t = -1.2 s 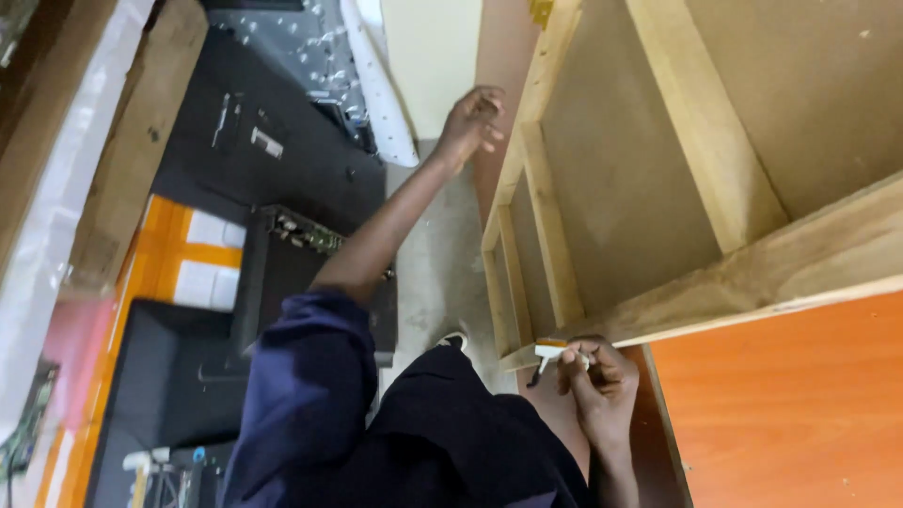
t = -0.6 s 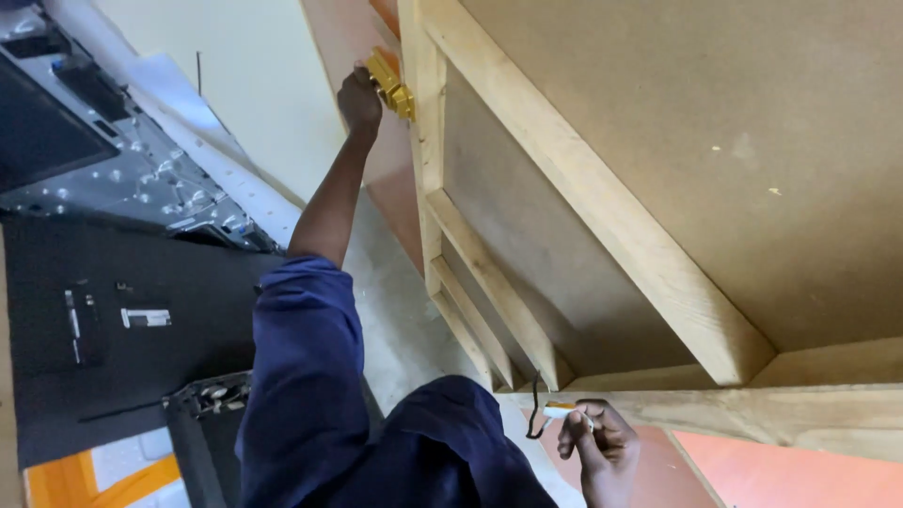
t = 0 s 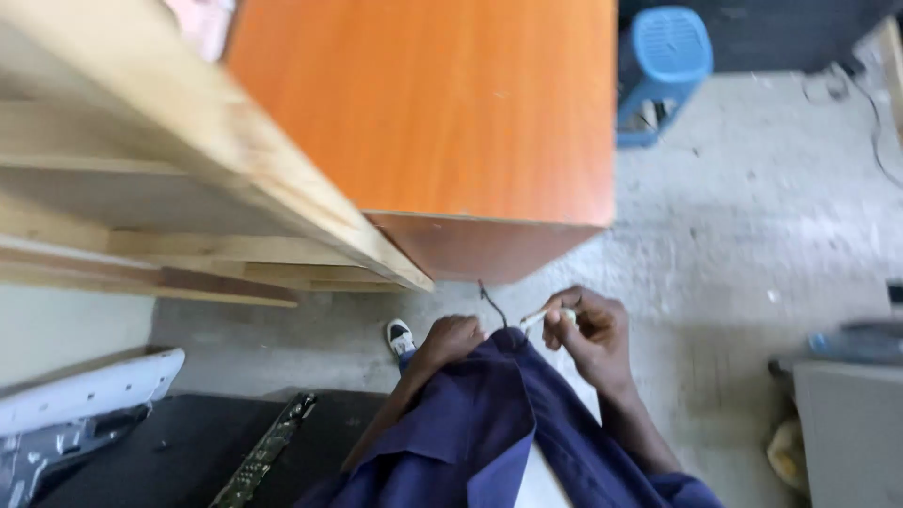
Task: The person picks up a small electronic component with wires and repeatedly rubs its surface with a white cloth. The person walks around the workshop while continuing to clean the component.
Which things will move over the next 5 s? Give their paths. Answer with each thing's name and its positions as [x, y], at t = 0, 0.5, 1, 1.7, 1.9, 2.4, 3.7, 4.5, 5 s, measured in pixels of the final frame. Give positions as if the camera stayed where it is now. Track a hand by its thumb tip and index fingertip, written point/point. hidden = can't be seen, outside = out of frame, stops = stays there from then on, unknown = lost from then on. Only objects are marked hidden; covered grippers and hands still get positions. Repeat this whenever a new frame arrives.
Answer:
small orange and white electronic component with wires: [536, 317] outside outside outside outside outside outside outside outside
left hand: [485, 331]/[471, 335] outside outside outside outside outside outside outside outside
right hand: [548, 311]/[543, 316] outside outside outside outside outside outside outside outside

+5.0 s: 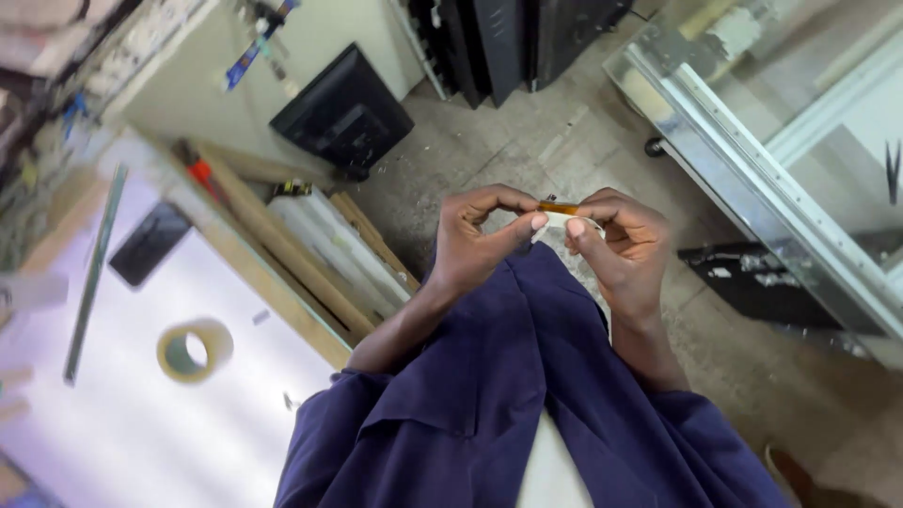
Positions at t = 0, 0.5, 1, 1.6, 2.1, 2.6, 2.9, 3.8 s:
small orange and white electronic component with wires: [557, 213] [538, 245] [572, 327] [565, 320] [563, 319] [566, 337] [564, 338] [556, 329]
left hand: [548, 216]/[542, 205] [527, 242]/[526, 231] [559, 313]/[553, 307] [552, 308]/[544, 306] [554, 308]/[540, 304] [558, 328]/[562, 320] [562, 336]/[564, 330] [559, 336]/[556, 327]
right hand: [571, 217]/[570, 217] [546, 253]/[543, 254] [585, 348]/[572, 346] outside [533, 312]/[566, 303] [565, 340]/[564, 343] [568, 345]/[562, 342] [568, 341]/[563, 336]

